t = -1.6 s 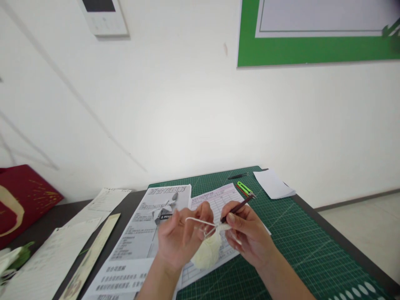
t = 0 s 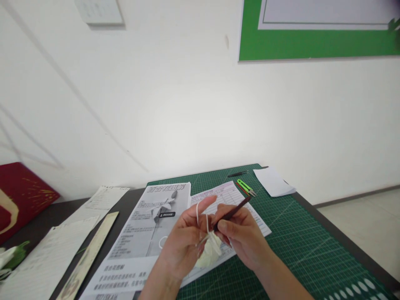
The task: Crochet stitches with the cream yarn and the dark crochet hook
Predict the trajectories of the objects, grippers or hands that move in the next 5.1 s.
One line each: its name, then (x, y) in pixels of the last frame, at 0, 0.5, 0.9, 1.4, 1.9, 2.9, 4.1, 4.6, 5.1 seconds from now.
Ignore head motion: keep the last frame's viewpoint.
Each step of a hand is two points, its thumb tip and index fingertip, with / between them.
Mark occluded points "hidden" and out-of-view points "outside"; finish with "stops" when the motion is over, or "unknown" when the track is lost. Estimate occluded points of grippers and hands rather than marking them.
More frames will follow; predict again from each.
dark crochet hook: (225, 219) (225, 218) (225, 217) (236, 216) (239, 230) (230, 221) (244, 228) (254, 257) (217, 255)
cream yarn strand with stitches: (209, 235) (206, 237) (204, 235) (204, 218) (206, 218) (202, 239) (202, 241) (204, 238) (202, 226)
left hand: (206, 239)/(213, 199) (207, 242)/(217, 201) (199, 237)/(204, 187) (200, 222)/(187, 182) (204, 214)/(184, 179) (193, 241)/(196, 190) (194, 243)/(200, 191) (197, 240)/(202, 189) (194, 228)/(174, 182)
right hand: (219, 225)/(215, 223) (220, 225)/(217, 226) (227, 212)/(221, 214) (230, 218)/(231, 211) (228, 228)/(227, 219) (236, 219)/(229, 219) (246, 232)/(238, 232) (239, 261)/(228, 253) (222, 264)/(208, 267)

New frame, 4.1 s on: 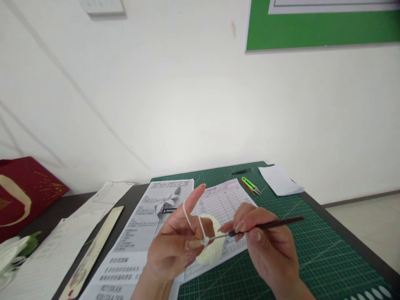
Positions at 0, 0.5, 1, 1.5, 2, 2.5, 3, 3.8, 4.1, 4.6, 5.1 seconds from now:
dark crochet hook: (250, 229) (262, 262) (221, 257) (228, 246) (259, 230) (237, 209) (243, 216) (242, 221) (240, 217) (240, 217) (233, 208)
cream yarn strand with stitches: (205, 241) (207, 238) (205, 225) (205, 222) (209, 229) (209, 223) (211, 216) (202, 222) (201, 223) (200, 229) (208, 220)
left hand: (197, 243)/(203, 189) (200, 240)/(205, 186) (196, 227)/(176, 179) (199, 223)/(183, 178) (202, 229)/(196, 180) (206, 222)/(195, 183) (211, 214)/(193, 185) (196, 223)/(201, 182) (194, 225)/(202, 185) (192, 227)/(205, 190) (210, 226)/(204, 195)
right hand: (253, 233)/(243, 233) (245, 265)/(233, 256) (226, 266)/(212, 268) (227, 260)/(222, 254) (261, 234)/(249, 231) (241, 203)/(234, 203) (235, 215)/(232, 207) (242, 224)/(238, 216) (245, 219)/(242, 213) (248, 215)/(243, 213) (236, 204)/(228, 201)

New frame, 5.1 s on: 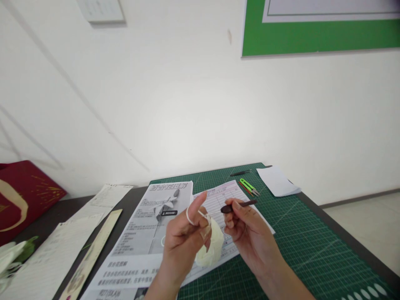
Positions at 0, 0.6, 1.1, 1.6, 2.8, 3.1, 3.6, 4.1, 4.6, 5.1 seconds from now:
dark crochet hook: (231, 208) (231, 244) (237, 220) (237, 217) (229, 209) (228, 209) (225, 212) (223, 210) (234, 212) (233, 225)
cream yarn strand with stitches: (207, 221) (204, 217) (199, 221) (196, 225) (209, 219) (209, 221) (208, 225) (206, 218) (206, 212) (203, 218)
left hand: (208, 226)/(202, 196) (203, 220)/(205, 189) (194, 223)/(206, 189) (189, 226)/(205, 191) (210, 227)/(214, 200) (210, 226)/(218, 209) (204, 227)/(215, 212) (204, 225)/(211, 208) (210, 215)/(206, 192) (200, 223)/(201, 189)
right hand: (234, 204)/(226, 202) (226, 244)/(216, 233) (236, 223)/(234, 215) (241, 218)/(237, 214) (231, 204)/(225, 206) (230, 203)/(224, 205) (226, 203)/(221, 208) (224, 204)/(218, 206) (231, 212)/(229, 206) (228, 227)/(225, 224)

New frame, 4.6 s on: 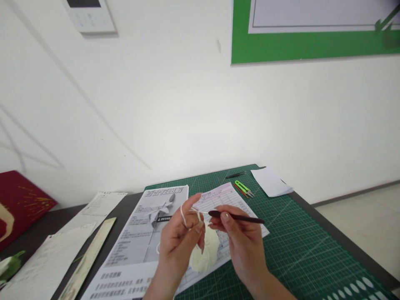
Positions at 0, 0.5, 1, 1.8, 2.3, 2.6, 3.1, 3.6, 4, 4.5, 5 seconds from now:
dark crochet hook: (226, 216) (224, 229) (224, 246) (224, 230) (225, 230) (225, 231) (230, 233) (233, 234) (243, 244) (244, 263) (212, 262)
cream yarn strand with stitches: (199, 217) (195, 223) (199, 222) (193, 250) (193, 253) (192, 253) (193, 253) (194, 252) (195, 250) (192, 242) (194, 233)
left hand: (202, 220)/(199, 197) (192, 228)/(193, 194) (199, 222)/(193, 190) (181, 256)/(207, 208) (183, 256)/(210, 211) (184, 258)/(209, 210) (183, 261)/(208, 210) (183, 258)/(207, 209) (183, 254)/(206, 208) (183, 246)/(202, 199) (188, 237)/(199, 194)
right hand: (223, 216)/(221, 210) (219, 231)/(216, 228) (216, 248)/(208, 237) (230, 222)/(220, 228) (235, 222)/(225, 230) (236, 222)/(226, 230) (239, 229)/(228, 235) (244, 235)/(232, 237) (244, 253)/(231, 251) (239, 275)/(225, 259) (213, 282)/(200, 278)

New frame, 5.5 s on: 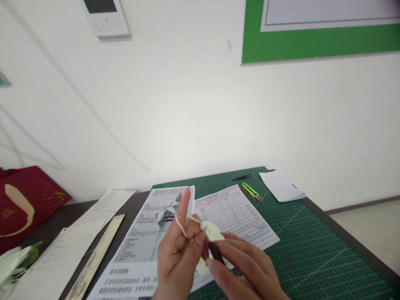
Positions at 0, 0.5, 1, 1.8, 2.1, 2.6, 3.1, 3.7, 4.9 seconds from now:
dark crochet hook: (216, 254) (254, 241) (240, 218) (238, 257) (240, 238) (240, 227) (240, 229) (231, 217) (230, 218)
cream yarn strand with stitches: (203, 227) (206, 233) (209, 237) (211, 224) (206, 230) (200, 235) (197, 242) (211, 231) (216, 238)
left hand: (202, 228)/(186, 193) (202, 230)/(200, 193) (209, 233)/(206, 199) (211, 221)/(200, 194) (200, 230)/(209, 196) (194, 239)/(208, 200) (188, 246)/(210, 205) (212, 238)/(216, 209) (221, 248)/(223, 205)
right hand: (219, 272)/(208, 270) (251, 243)/(241, 238) (245, 211)/(237, 214) (227, 249)/(220, 237) (232, 239)/(229, 234) (243, 228)/(238, 223) (246, 232)/(240, 231) (233, 210)/(226, 211) (230, 207)/(226, 215)

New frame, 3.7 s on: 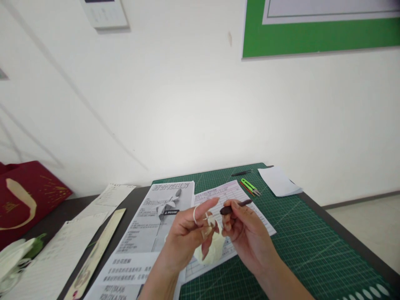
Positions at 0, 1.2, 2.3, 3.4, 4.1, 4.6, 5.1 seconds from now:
dark crochet hook: (229, 209) (228, 211) (234, 224) (231, 237) (236, 218) (237, 220) (233, 210)
cream yarn strand with stitches: (210, 222) (215, 228) (209, 216) (204, 218) (198, 219) (197, 224) (206, 229)
left hand: (211, 228)/(215, 201) (219, 238)/(221, 197) (212, 211)/(190, 183) (206, 217)/(189, 179) (200, 220)/(180, 179) (198, 228)/(186, 181) (212, 230)/(195, 182)
right hand: (231, 203)/(225, 204) (228, 200)/(225, 207) (226, 225)/(221, 216) (226, 235)/(216, 229) (238, 221)/(234, 215) (241, 223)/(238, 220) (236, 203)/(230, 204)

